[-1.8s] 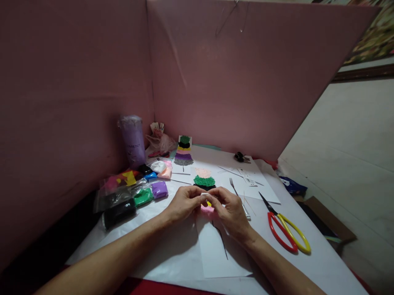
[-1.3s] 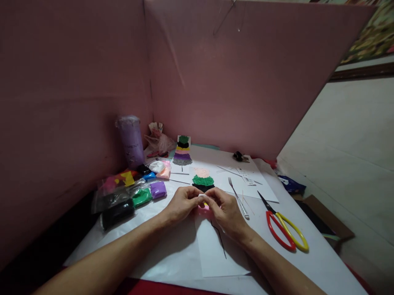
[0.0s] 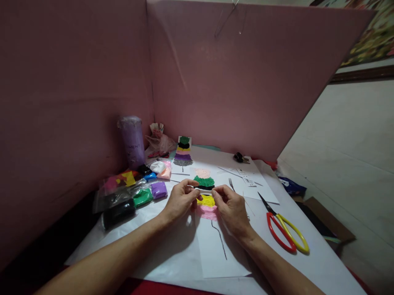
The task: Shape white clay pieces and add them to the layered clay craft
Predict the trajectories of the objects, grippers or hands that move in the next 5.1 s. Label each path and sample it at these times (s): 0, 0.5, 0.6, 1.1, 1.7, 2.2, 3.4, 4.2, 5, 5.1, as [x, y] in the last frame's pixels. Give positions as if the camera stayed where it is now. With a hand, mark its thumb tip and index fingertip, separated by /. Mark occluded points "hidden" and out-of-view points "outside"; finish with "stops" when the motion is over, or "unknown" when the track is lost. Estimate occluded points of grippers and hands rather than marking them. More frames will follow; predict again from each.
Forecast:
left hand: [204, 189]/[200, 187] [209, 196]/[202, 192] [209, 196]/[202, 191] [210, 198]/[210, 198] [209, 194]/[204, 196] stops
right hand: [213, 191]/[212, 196] [209, 192]/[206, 197] [210, 191]/[204, 197] [204, 196]/[202, 196] [206, 194]/[205, 197] [207, 193]/[207, 200] [205, 196]/[204, 195] [204, 196]/[202, 196] stops

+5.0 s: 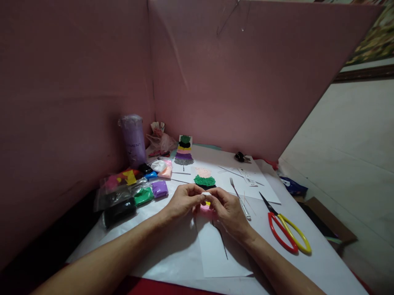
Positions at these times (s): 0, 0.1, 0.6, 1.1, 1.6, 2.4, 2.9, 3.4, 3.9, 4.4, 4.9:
left hand: [212, 195]/[207, 197] [212, 194]/[207, 197] [211, 193]/[203, 198] [202, 184]/[196, 189] [212, 194]/[210, 190] [211, 194]/[206, 195] [213, 193]/[204, 199] [215, 197]/[209, 201] [214, 196]/[210, 193] [220, 198]/[213, 196] [211, 198]/[207, 199]
right hand: [208, 194]/[204, 197] [207, 194]/[204, 198] [208, 193]/[209, 200] [216, 185]/[217, 191] [213, 186]/[210, 194] [205, 197]/[207, 192] [210, 191]/[211, 196] [214, 188]/[214, 192] [209, 193]/[211, 192] [214, 194]/[214, 196] [213, 198]/[210, 198]

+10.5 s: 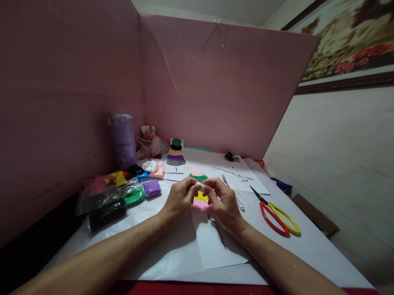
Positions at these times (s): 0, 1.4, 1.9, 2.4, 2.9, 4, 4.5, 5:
left hand: [200, 184]/[200, 191] [198, 185]/[199, 187] [195, 182]/[196, 185] [204, 189]/[205, 186] [202, 186]/[199, 191] [189, 174]/[188, 178] [206, 185]/[205, 190] [203, 186]/[199, 195]
right hand: [203, 187]/[203, 187] [217, 184]/[216, 186] [214, 183]/[214, 186] [204, 185]/[206, 185] [199, 190]/[202, 183] [203, 184]/[204, 184] [205, 185]/[206, 187] [201, 190]/[200, 190]

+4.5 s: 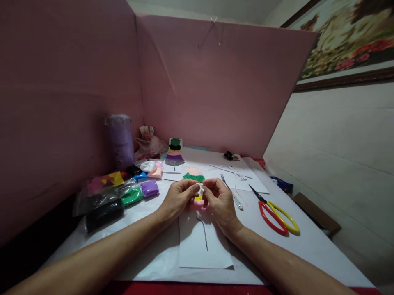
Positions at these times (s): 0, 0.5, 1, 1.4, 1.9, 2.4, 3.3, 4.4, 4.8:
white clay piece: [201, 188] [197, 185] [195, 184] [192, 184] [196, 187] [196, 186] [192, 181] [197, 188] [198, 188]
left hand: [202, 184]/[201, 189] [199, 185]/[195, 195] [194, 179]/[190, 191] [183, 174]/[181, 185] [195, 179]/[196, 185] [197, 185]/[194, 195] [183, 171]/[181, 183] [198, 187]/[195, 191] [196, 186]/[198, 189]

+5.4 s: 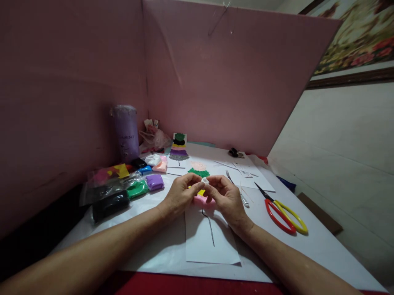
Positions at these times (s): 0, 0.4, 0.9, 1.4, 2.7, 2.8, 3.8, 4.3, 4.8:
left hand: [205, 181]/[204, 186] [207, 182]/[205, 189] [203, 178]/[201, 184] [192, 170]/[189, 175] [208, 181]/[205, 183] [208, 181]/[203, 184] [196, 171]/[192, 177] [205, 178]/[204, 176] [208, 185]/[209, 187]
right hand: [204, 184]/[206, 183] [202, 188]/[204, 189] [205, 186]/[209, 190] [211, 185]/[213, 187] [204, 185]/[204, 182] [203, 186]/[204, 182] [206, 188]/[209, 192] [204, 186]/[208, 184] [203, 187]/[208, 186]

